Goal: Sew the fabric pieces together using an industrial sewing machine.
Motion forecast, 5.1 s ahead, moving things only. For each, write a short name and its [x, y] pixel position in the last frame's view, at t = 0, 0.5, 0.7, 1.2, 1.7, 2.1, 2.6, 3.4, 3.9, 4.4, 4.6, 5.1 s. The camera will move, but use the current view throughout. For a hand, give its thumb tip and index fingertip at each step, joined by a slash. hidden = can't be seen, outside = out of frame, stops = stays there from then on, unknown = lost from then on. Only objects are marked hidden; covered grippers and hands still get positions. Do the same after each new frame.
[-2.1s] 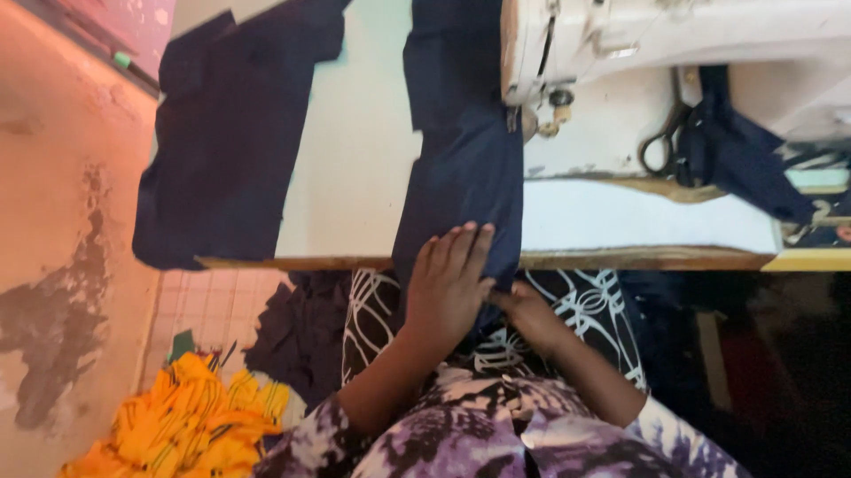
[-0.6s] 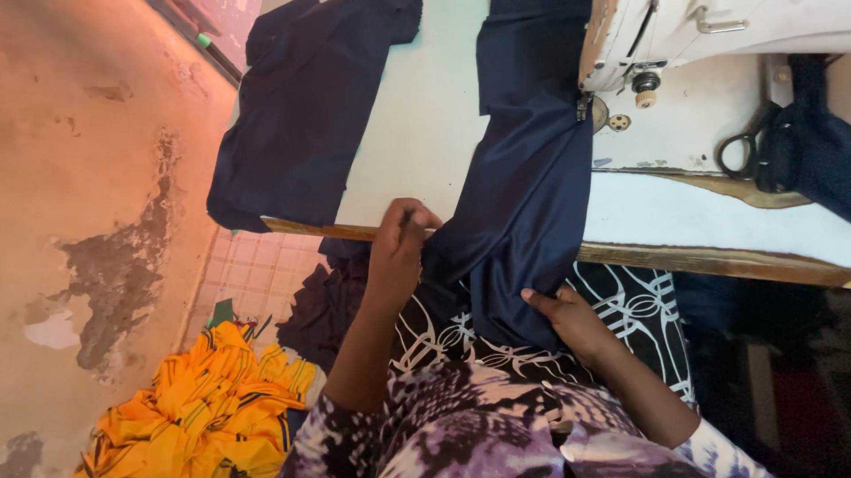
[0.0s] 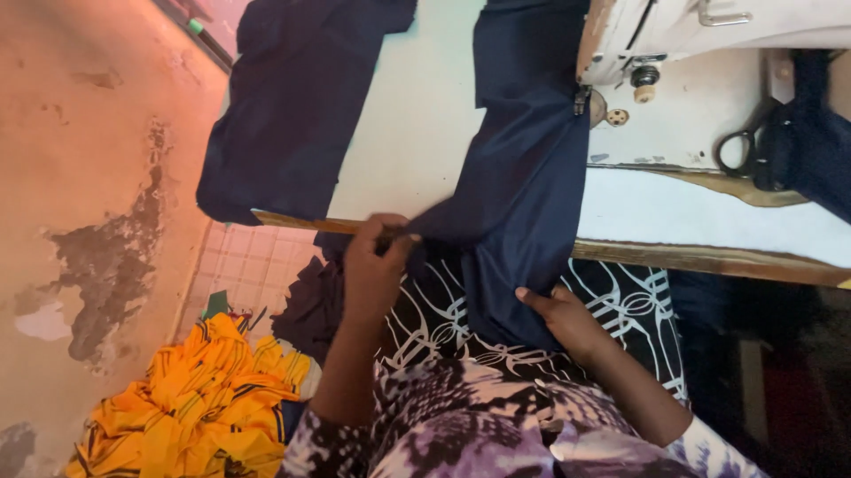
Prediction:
navy fabric piece: [519, 212] [533, 208] [529, 209] [529, 196] [529, 190] [526, 179] [532, 119] [502, 73] stops
navy fabric piece: [293, 109] [293, 109] [293, 109] [293, 109] [293, 109] [293, 109] [293, 109] [293, 109] [292, 122] [433, 156] [483, 319] [510, 320]
left hand: [415, 236]/[409, 226] [545, 347]/[514, 346] [537, 368]/[513, 362] [533, 289]/[530, 279] [540, 302]/[542, 294] [558, 273]/[557, 234] [557, 211]/[558, 168] [462, 116]/[464, 107] [322, 167]/[331, 172] [469, 243]/[478, 262] [532, 294]/[506, 283] [506, 236]/[500, 281]
right hand: [511, 289]/[512, 304] [512, 288]/[513, 302] [514, 291]/[513, 302] [516, 288]/[511, 293] [520, 287]/[510, 287] [524, 291]/[512, 289] [555, 271]/[537, 271] [587, 259]/[573, 246] [591, 265]/[581, 245] [568, 275]/[572, 242] [522, 289]/[502, 260] [576, 286]/[567, 299]

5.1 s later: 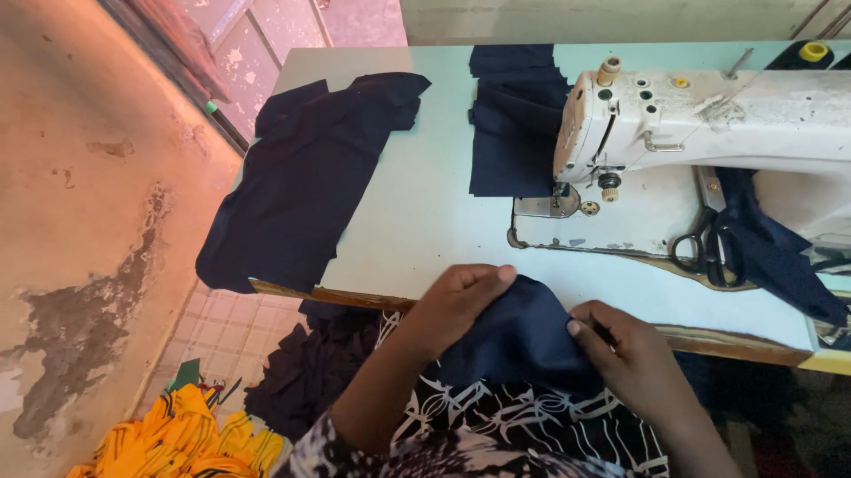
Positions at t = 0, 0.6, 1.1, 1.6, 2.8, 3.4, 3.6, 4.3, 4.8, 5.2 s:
navy fabric piece: [521, 339] [519, 362] [600, 363] outside [527, 298] [503, 275] [506, 315] [490, 302] [502, 300] [511, 277]
left hand: [514, 267]/[509, 309] [545, 290]/[500, 328] [524, 304]/[529, 306] outside [525, 206]/[498, 219] [528, 171]/[523, 175] [543, 219]/[534, 221] [543, 259]/[540, 222] [553, 247]/[553, 215] [527, 281]/[540, 252]
right hand: [572, 320]/[564, 334] [556, 325]/[551, 310] [676, 307]/[676, 291] outside/[847, 189] [549, 335]/[541, 335] [515, 345]/[500, 328] [513, 355]/[502, 344] [502, 362]/[500, 358] [506, 356]/[488, 362] [517, 341]/[514, 350]

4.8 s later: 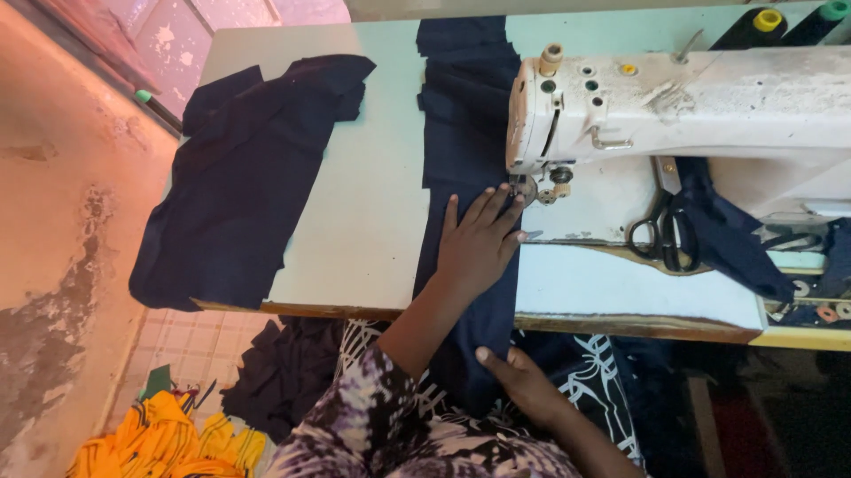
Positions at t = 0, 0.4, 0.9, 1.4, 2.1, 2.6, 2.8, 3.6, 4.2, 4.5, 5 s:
navy fabric piece: [472, 292] [480, 268] [481, 274] [466, 261] [468, 258] [465, 215] [462, 191] [462, 168] stops
navy fabric piece: [242, 186] [242, 186] [242, 186] [242, 186] [242, 186] [242, 186] [242, 186] [242, 186] [242, 186] [240, 189] [427, 398]
left hand: [522, 233]/[521, 198] [497, 269]/[509, 238] [483, 256]/[505, 234] [484, 376]/[487, 340] [482, 361]/[481, 358] [490, 294]/[497, 281] [492, 260]/[498, 249] [274, 214]/[273, 227] [300, 213]/[283, 210] [276, 205]/[269, 228] [463, 288]/[477, 295]
right hand: [479, 348]/[462, 354] [489, 332]/[487, 341] [485, 353]/[478, 368] [483, 358]/[473, 349] [480, 356]/[467, 376] [457, 352]/[455, 368] [451, 357]/[452, 373] [452, 353]/[447, 362] [461, 350]/[456, 361] [462, 351]/[454, 358] [460, 331]/[460, 263]

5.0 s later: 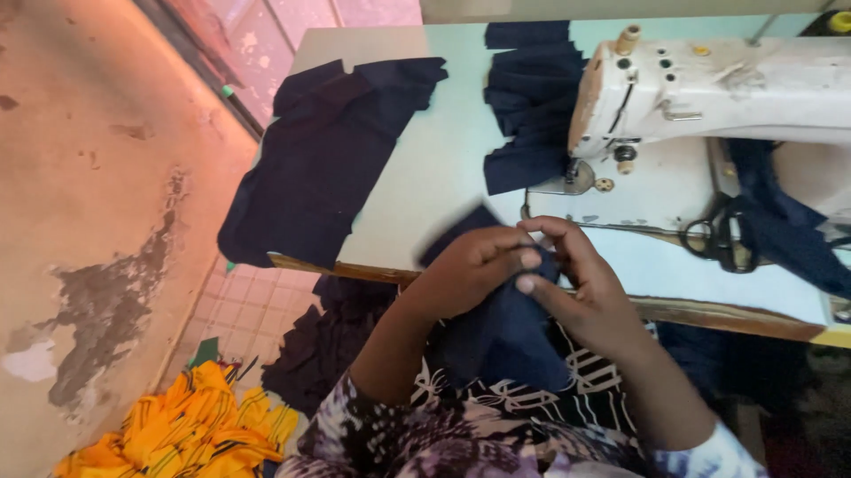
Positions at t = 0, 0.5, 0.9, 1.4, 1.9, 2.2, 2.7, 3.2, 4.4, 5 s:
navy fabric piece: [499, 319] [544, 330] [533, 322] [656, 344] [567, 347] [556, 325] [525, 320] [525, 321] [533, 295] [516, 274]
left hand: [523, 246]/[535, 257] [537, 243]/[556, 254] [530, 240]/[547, 241] [518, 283]/[543, 264] [590, 261]/[584, 251] [561, 235]/[525, 274] [538, 210]/[525, 262] [550, 237]/[548, 247] [524, 212]/[535, 193] [555, 205]/[554, 183]
right hand: [522, 281]/[525, 219] [577, 258]/[578, 238] [547, 299]/[531, 289] [806, 172]/[795, 176] [582, 222]/[579, 253] [606, 224]/[581, 241] [546, 260]/[546, 211] [575, 234]/[546, 228] [517, 320]/[528, 317] [513, 340]/[506, 340]

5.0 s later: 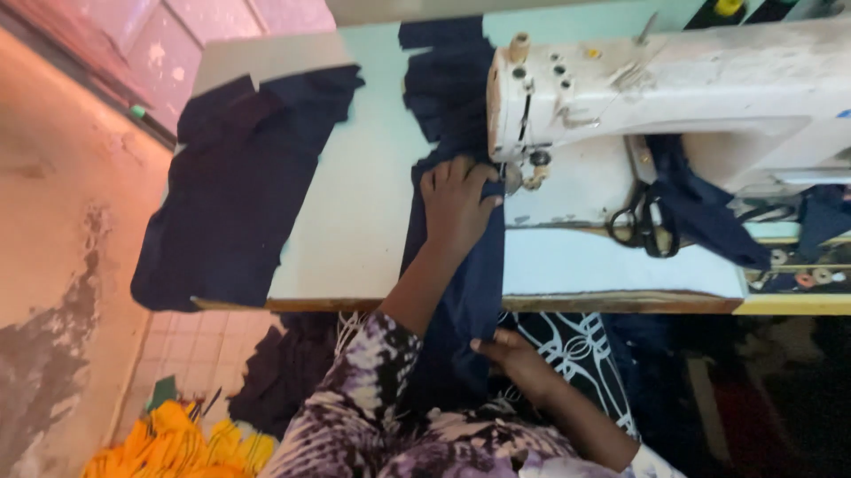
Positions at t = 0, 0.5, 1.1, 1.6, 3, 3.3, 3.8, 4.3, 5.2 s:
navy fabric piece: [447, 74] [447, 74] [447, 74] [447, 74] [447, 74] [447, 28] [466, 11] [426, 42] hidden
navy fabric piece: [456, 129] [456, 129] [456, 129] [456, 129] [456, 129] [455, 68] [440, 36] [436, 61] hidden
navy fabric piece: [463, 281] [448, 268] [457, 267] [462, 263] [451, 164] [450, 138] [450, 123] [410, 141] [410, 141]
left hand: [498, 203]/[493, 182] [499, 231]/[495, 195] [497, 256]/[496, 218] [504, 236]/[490, 193] [478, 178]/[469, 160] [487, 129]/[459, 117] [451, 78]/[446, 54] [291, 233]/[280, 229] [276, 225]/[272, 232]
right hand: [473, 343]/[467, 343] [451, 373]/[443, 348] [457, 359]/[448, 356] [461, 339]/[451, 336] [454, 343]/[448, 355] [457, 343]/[452, 353] [461, 345]/[456, 351] [453, 353]/[449, 361] [461, 350]/[453, 356]

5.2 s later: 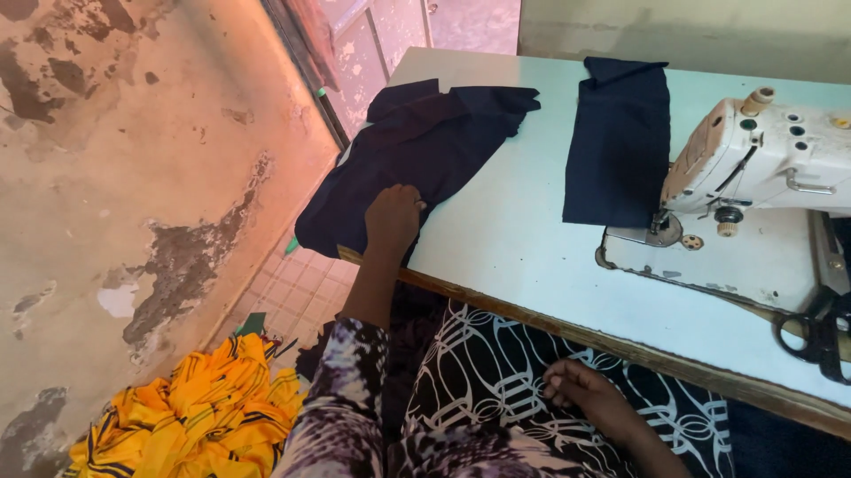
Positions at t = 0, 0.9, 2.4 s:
navy fabric piece: [410, 162] [414, 162] [589, 370]
left hand: [421, 203]/[415, 208] [420, 188]/[426, 199] [420, 233]/[412, 233]
right hand: [555, 377]/[544, 380] [560, 376]/[552, 378] [632, 314]/[610, 322]

